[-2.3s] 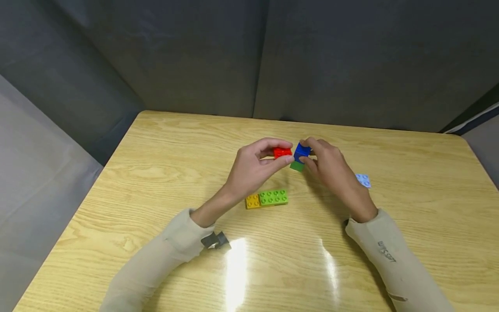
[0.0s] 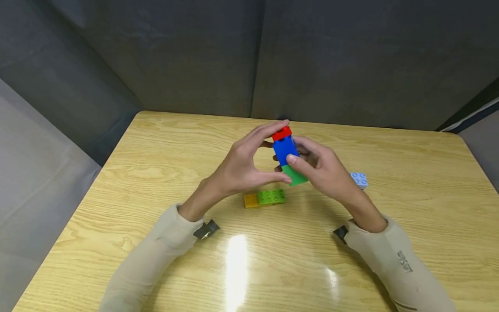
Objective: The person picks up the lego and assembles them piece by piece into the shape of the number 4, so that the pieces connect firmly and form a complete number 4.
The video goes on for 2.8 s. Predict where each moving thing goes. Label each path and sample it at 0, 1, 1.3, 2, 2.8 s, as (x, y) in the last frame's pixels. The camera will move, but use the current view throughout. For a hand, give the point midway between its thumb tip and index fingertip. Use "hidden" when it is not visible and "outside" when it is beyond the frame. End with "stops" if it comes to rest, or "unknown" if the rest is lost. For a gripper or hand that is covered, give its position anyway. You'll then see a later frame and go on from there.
small red lego brick: (281, 133) (280, 138) (283, 138) (285, 137) (295, 138)
left hand: (294, 154) (295, 161) (295, 162) (295, 161) (257, 168)

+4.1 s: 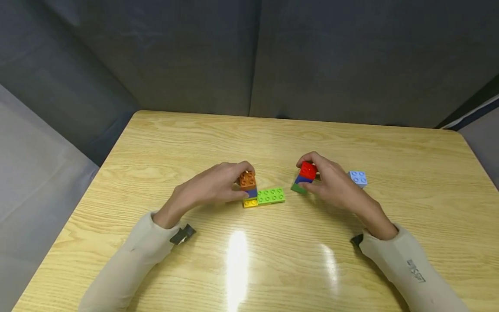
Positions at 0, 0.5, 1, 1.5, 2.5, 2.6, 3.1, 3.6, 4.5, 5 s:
small red lego brick: (308, 171) (308, 172) (308, 171) (307, 171) (307, 168) (307, 167) (294, 167) (284, 165) (280, 177) (279, 181)
blue and green lego stack: (301, 184) (301, 185) (302, 184) (301, 184) (300, 183) (300, 183) (294, 189) (291, 188) (285, 198) (285, 202)
orange-brown and blue lego stack: (249, 185) (250, 188) (252, 190) (252, 191) (250, 172) (247, 166) (235, 152) (231, 151) (238, 158) (239, 158)
lime and yellow flat lego piece: (264, 198) (264, 198) (266, 195) (266, 195) (265, 179) (264, 173) (260, 158) (258, 162) (263, 173) (264, 175)
left hand: (257, 186) (258, 189) (259, 193) (258, 195) (261, 178) (261, 171) (262, 160) (261, 157) (268, 169) (269, 171)
right hand: (305, 175) (305, 176) (306, 176) (305, 176) (306, 172) (305, 171) (296, 171) (293, 170) (285, 176) (284, 181)

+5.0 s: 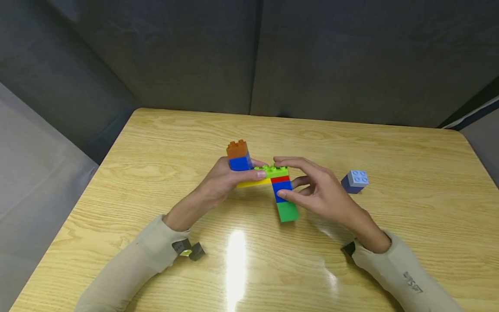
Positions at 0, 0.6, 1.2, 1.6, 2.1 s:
blue and green lego stack: (285, 201) (286, 202) (282, 194) (276, 195) (268, 189)
orange-brown and blue lego stack: (239, 157) (241, 158) (250, 145) (249, 144) (244, 140)
lime and yellow flat lego piece: (265, 174) (266, 176) (268, 166) (265, 167) (259, 161)
right hand: (285, 180) (286, 181) (290, 175) (286, 178) (302, 161)

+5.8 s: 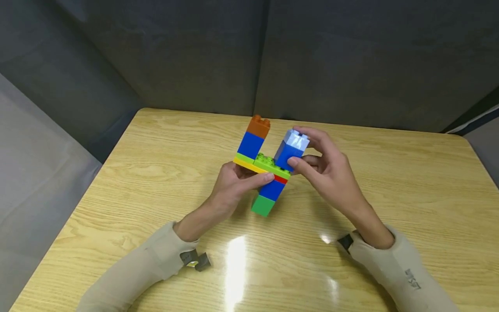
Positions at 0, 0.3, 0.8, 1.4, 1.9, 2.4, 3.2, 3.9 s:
small red lego brick: (281, 179) (278, 179) (278, 181) (279, 181) (278, 182) (278, 184) (282, 179) (289, 173)
blue and green lego stack: (267, 198) (263, 197) (261, 198) (262, 199) (261, 199) (260, 199) (269, 197) (286, 197)
left hand: (275, 168) (273, 167) (273, 167) (274, 168) (274, 168) (273, 170) (275, 167) (268, 154)
right hand: (299, 146) (298, 148) (301, 152) (303, 151) (301, 155) (301, 158) (297, 150) (305, 146)

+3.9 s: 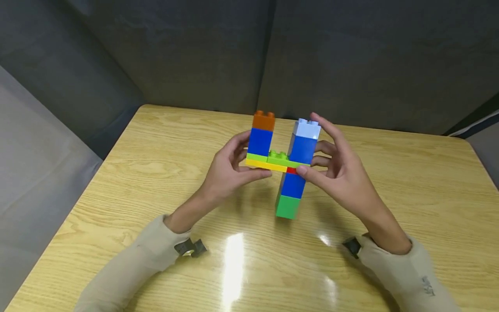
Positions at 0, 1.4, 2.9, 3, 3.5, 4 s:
small red lego brick: (293, 171) (302, 177) (303, 188) (302, 188) (301, 190) (300, 192)
blue and green lego stack: (290, 196) (301, 204) (301, 208) (301, 208) (300, 210) (299, 212)
orange-brown and blue lego stack: (261, 136) (263, 149) (276, 166) (276, 166) (274, 170) (273, 174)
lime and yellow flat lego piece: (275, 162) (282, 171) (288, 184) (288, 183) (286, 186) (285, 189)
light blue and dark blue lego stack: (303, 142) (304, 149) (305, 168) (304, 168) (302, 171) (300, 175)
left hand: (272, 152) (269, 154) (283, 169) (282, 169) (281, 174) (280, 178)
right hand: (310, 144) (308, 152) (312, 167) (311, 167) (309, 171) (308, 174)

